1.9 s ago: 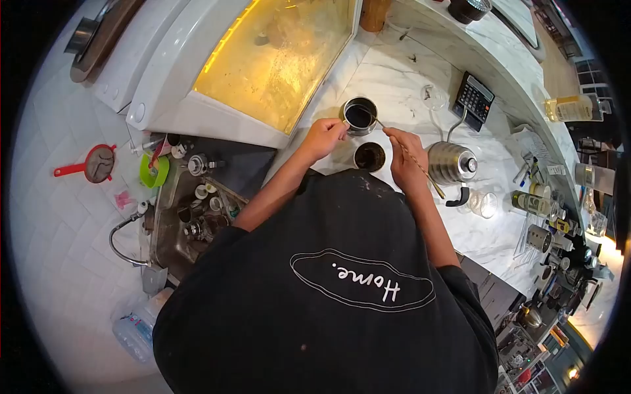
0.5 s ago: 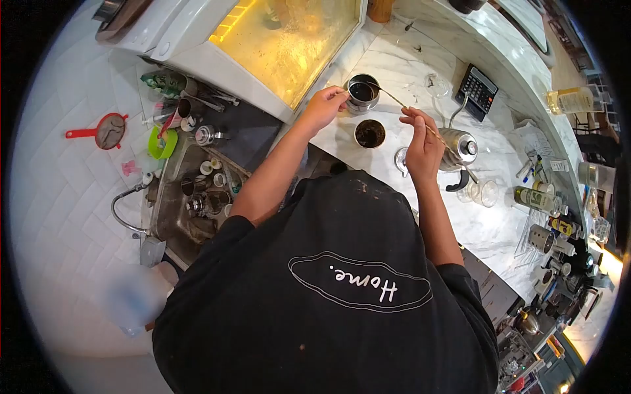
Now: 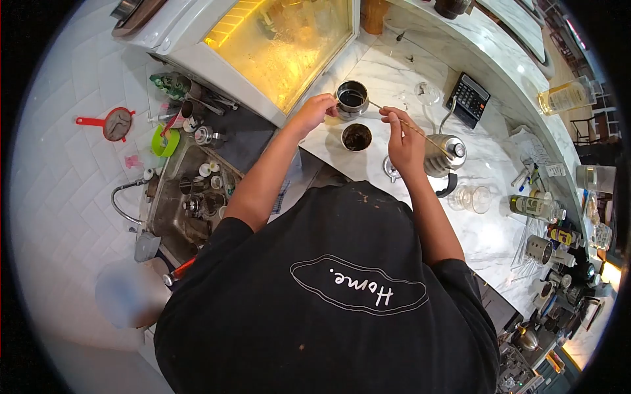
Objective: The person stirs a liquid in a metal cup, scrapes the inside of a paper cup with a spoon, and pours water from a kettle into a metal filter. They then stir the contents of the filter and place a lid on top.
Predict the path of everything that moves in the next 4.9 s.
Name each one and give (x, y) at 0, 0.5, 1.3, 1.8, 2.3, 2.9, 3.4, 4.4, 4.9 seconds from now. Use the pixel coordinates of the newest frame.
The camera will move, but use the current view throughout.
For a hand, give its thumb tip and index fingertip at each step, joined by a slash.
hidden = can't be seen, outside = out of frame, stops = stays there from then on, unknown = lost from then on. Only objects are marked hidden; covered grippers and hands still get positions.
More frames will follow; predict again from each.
long twisted metal bar spoon: (402, 121) (396, 119) (391, 119) (385, 126) (387, 127) (389, 128) (392, 123) (385, 121) (383, 125)
right hand: (392, 114)/(384, 110) (381, 109)/(375, 105) (380, 112)/(373, 108) (372, 119)/(369, 113) (375, 120)/(370, 115) (378, 121)/(372, 117) (377, 114)/(374, 111) (370, 108)/(367, 102) (370, 114)/(367, 107)

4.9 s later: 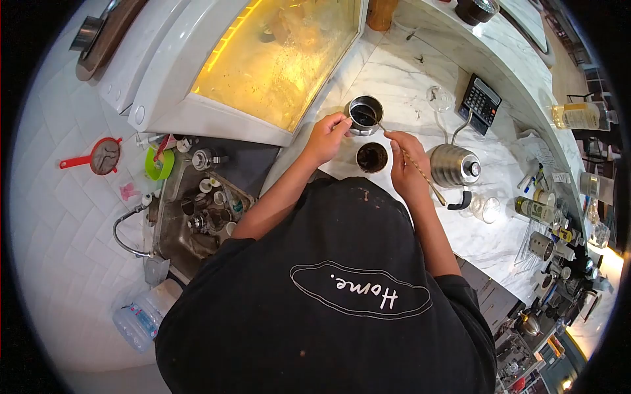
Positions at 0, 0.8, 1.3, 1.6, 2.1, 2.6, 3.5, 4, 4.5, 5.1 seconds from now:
long twisted metal bar spoon: (406, 156) (403, 153) (407, 155) (444, 173) (455, 228) (440, 222) (466, 217) (445, 144) (419, 128) (414, 131)
round metal filter press disc: (406, 180) (406, 180) (406, 180) (406, 180) (406, 180) (406, 180) (426, 177) (379, 109) (365, 115) (364, 114)
left hand: (349, 121)/(347, 132) (349, 127)/(344, 137) (350, 124)/(345, 133) (344, 126)/(332, 116) (349, 177)/(351, 177) (392, 196)/(390, 184) (359, 193)/(360, 183) (336, 146)/(329, 130) (348, 126)/(343, 124) (348, 125)/(348, 130)
right hand: (392, 143)/(389, 134) (392, 141)/(388, 133) (392, 142)/(389, 135) (445, 167)/(435, 158) (459, 225)/(450, 217) (445, 219)/(436, 210) (471, 215)/(458, 205) (445, 136)/(427, 130) (408, 120)/(398, 121) (399, 123)/(392, 121)

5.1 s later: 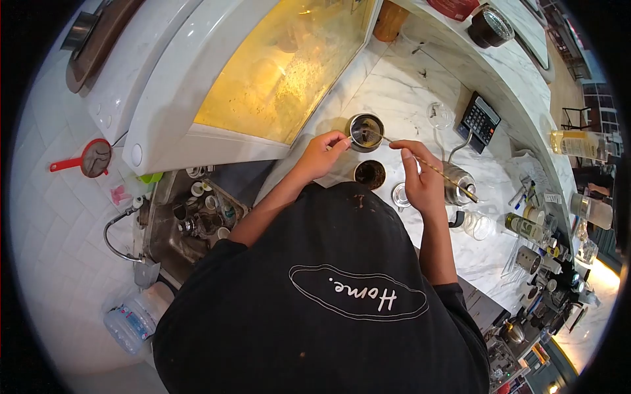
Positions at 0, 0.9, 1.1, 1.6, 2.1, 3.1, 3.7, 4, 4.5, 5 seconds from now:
long twisted metal bar spoon: (418, 159) (454, 177) (446, 194) (420, 208) (405, 242) (436, 253) (430, 230) (428, 229) (436, 228) (442, 235)
paper cup of coffee grounds: (370, 174) (370, 174) (370, 174) (362, 182) (338, 203) (354, 241) (350, 239) (349, 235) (357, 231) (357, 225)
left hand: (349, 142)/(348, 147) (334, 165)/(334, 148) (350, 189)/(351, 158) (357, 198)/(357, 165) (341, 222)/(334, 178) (358, 252)/(354, 217) (358, 254)/(344, 211) (360, 248)/(339, 207) (368, 241)/(348, 205) (371, 226)/(341, 200)
right hand: (404, 150)/(397, 147) (460, 173)/(444, 166) (446, 186)/(431, 184) (409, 201)/(404, 198) (392, 234)/(386, 228) (414, 248)/(402, 248) (405, 231)/(392, 225) (407, 227)/(393, 222) (417, 226)/(405, 223) (430, 230)/(409, 224)

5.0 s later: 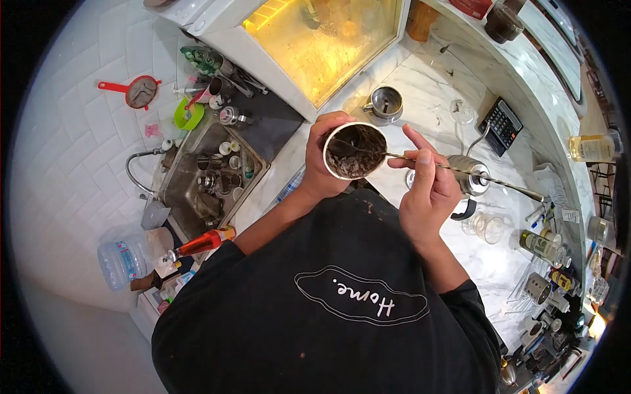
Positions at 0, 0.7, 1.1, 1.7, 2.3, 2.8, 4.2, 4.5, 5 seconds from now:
long twisted metal bar spoon: (439, 165) (436, 154) (442, 164) (459, 157) (462, 164) (462, 160) (453, 175) (451, 172) (443, 161)
paper cup of coffee grounds: (355, 151) (356, 145) (359, 149) (377, 165) (381, 178) (385, 193) (375, 175) (373, 173) (363, 159)
left hand: (372, 166)/(342, 118) (373, 159)/(345, 116) (374, 162)/(351, 121) (377, 186)/(382, 140) (375, 199)/(389, 152) (374, 216)/(395, 171) (385, 194)/(371, 147) (386, 182)/(362, 144) (375, 172)/(352, 139)
right hand: (424, 153)/(406, 152) (424, 141)/(406, 141) (429, 152)/(413, 151) (429, 150)/(424, 157) (430, 165)/(427, 174) (432, 169)/(425, 180) (439, 165)/(422, 169) (438, 160)/(421, 165) (459, 151)/(440, 157)

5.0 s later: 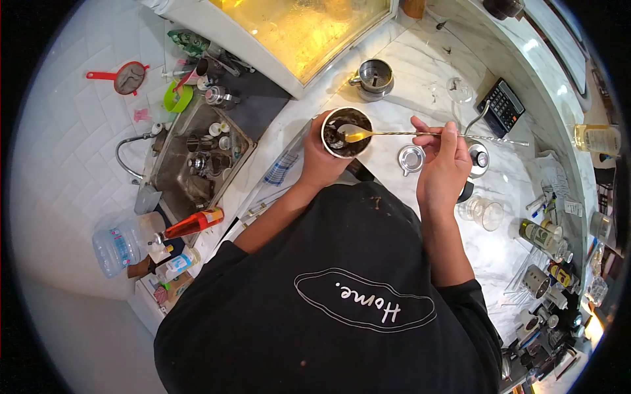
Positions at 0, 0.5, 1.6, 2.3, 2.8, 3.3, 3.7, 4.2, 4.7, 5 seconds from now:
long twisted metal bar spoon: (434, 134) (442, 87) (443, 98) (432, 134) (427, 135) (434, 134) (433, 126) (431, 133) (421, 134) (425, 137)
paper cup of coffee grounds: (347, 133) (338, 125) (338, 118) (351, 112) (347, 117) (354, 115) (358, 118) (348, 120) (341, 119) (344, 131)
left hand: (360, 148)/(335, 112) (350, 143)/(327, 118) (351, 138)/(333, 115) (365, 127)/(341, 86) (367, 130)/(339, 87) (371, 128)/(336, 90) (372, 128)/(335, 95) (366, 130)/(325, 100) (362, 136)/(330, 95) (350, 160)/(351, 112)
right hand: (452, 124)/(431, 129) (436, 80)/(421, 78) (437, 89)/(420, 87) (419, 121)/(406, 123) (400, 118)/(387, 123) (415, 118)/(398, 118) (417, 112)/(402, 107) (410, 114)/(395, 108) (398, 117)/(381, 123) (401, 124)/(387, 132)

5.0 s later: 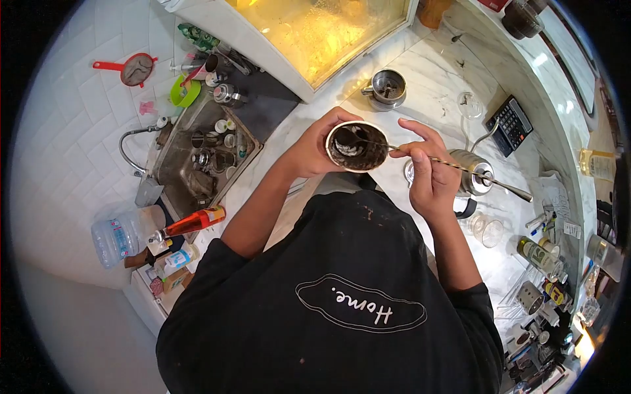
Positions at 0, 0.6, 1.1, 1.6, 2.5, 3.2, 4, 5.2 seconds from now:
long twisted metal bar spoon: (437, 161) (439, 154) (470, 127) (445, 117) (443, 120) (463, 133) (424, 164) (431, 169)
paper cup of coffee grounds: (356, 147) (357, 163) (370, 135) (383, 130) (383, 130) (383, 130) (384, 138) (359, 120)
left hand: (359, 175)/(364, 125) (339, 188)/(364, 143) (370, 154)/(366, 120) (363, 142)/(364, 116) (370, 94)/(364, 102) (365, 95)/(362, 86) (381, 156)/(390, 122) (365, 150)/(371, 94)
right hand: (414, 146)/(399, 152) (434, 146)/(412, 158) (485, 128)/(465, 121) (438, 109)/(423, 105) (442, 115)/(428, 109) (471, 130)/(453, 125) (413, 152)/(408, 151) (414, 144)/(402, 145)

